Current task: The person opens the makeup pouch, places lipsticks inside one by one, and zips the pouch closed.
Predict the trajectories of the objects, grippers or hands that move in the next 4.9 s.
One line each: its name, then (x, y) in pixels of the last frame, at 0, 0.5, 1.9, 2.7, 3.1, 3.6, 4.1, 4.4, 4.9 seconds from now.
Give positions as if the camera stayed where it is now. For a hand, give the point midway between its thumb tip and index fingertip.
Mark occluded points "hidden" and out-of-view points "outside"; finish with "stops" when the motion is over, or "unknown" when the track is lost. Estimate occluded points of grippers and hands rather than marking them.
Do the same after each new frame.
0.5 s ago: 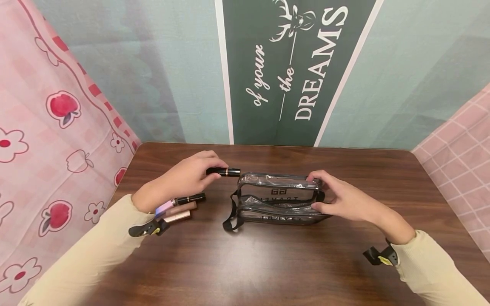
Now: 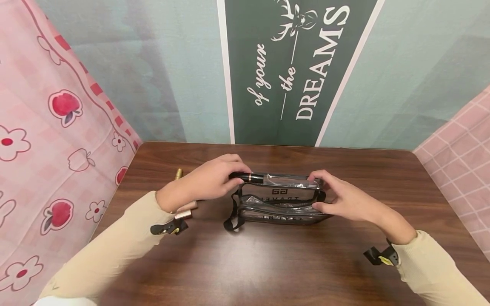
black lipstick with gold band: (248, 178) (266, 188) (282, 196) hidden hidden hidden hidden hidden hidden
left hand: (252, 178) (270, 189) (286, 198) (287, 200) (286, 199) (274, 187) (244, 178) (227, 173) (195, 173)

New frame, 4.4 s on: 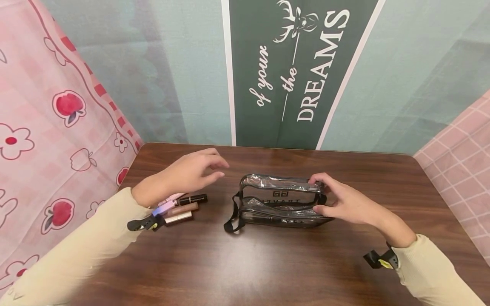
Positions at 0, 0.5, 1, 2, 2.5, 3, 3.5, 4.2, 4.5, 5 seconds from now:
gold bullet-shaped lipstick: (161, 194) (161, 194) (161, 194) (164, 193) (164, 193) (164, 192) (163, 189) (164, 183) (169, 180) (179, 179)
left hand: (230, 172) (198, 172) (168, 184) (161, 198) (160, 198) (160, 198) (158, 194) (160, 187) (165, 185) (176, 184)

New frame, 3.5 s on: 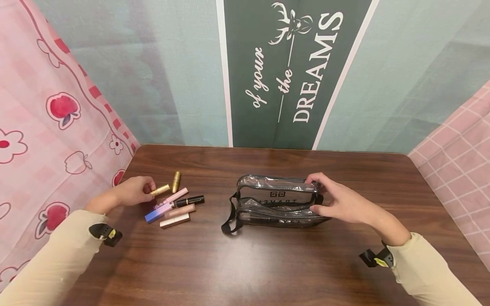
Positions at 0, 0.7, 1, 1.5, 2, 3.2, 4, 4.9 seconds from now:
gold bullet-shaped lipstick: (158, 191) (160, 185) (165, 182) (175, 181) (187, 181) (230, 176) (262, 187) (275, 194)
left hand: (154, 197) (156, 190) (161, 187) (172, 186) (184, 185) (227, 182) (258, 191) (274, 198)

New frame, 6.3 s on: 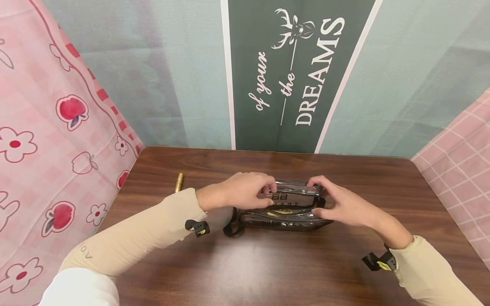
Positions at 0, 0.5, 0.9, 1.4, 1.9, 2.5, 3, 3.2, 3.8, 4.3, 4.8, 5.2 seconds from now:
left hand: (278, 199) (276, 197) (267, 195) (246, 190) (221, 180) (201, 171) (188, 174) (182, 175) (181, 190) (181, 191) (180, 187) (180, 183)

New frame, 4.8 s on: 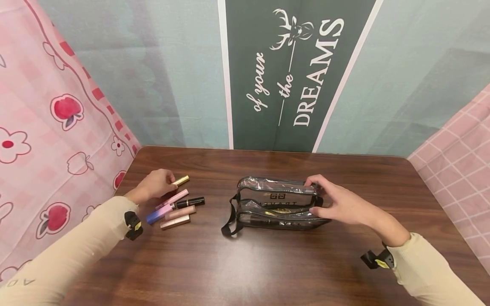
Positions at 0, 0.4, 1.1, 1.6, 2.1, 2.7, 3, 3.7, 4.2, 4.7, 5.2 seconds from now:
gold bullet-shaped lipstick: (180, 182) (180, 179) (181, 168) (189, 165) (202, 170) (217, 176) (228, 180) (254, 187) (275, 196) (275, 195) (282, 211)
left hand: (177, 187) (177, 184) (179, 173) (186, 171) (199, 176) (214, 183) (224, 185) (252, 192) (274, 200) stops

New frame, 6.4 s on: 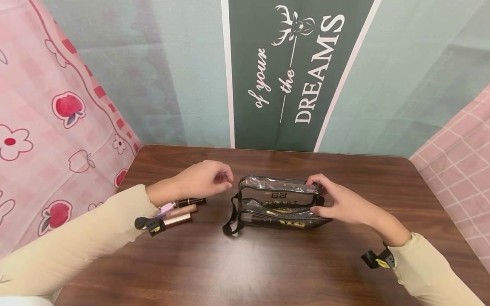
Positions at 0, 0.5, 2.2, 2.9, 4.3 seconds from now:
pink lipstick tube: (172, 199) (172, 199) hidden (177, 187) (181, 180)
left hand: (234, 186) (206, 187) unknown

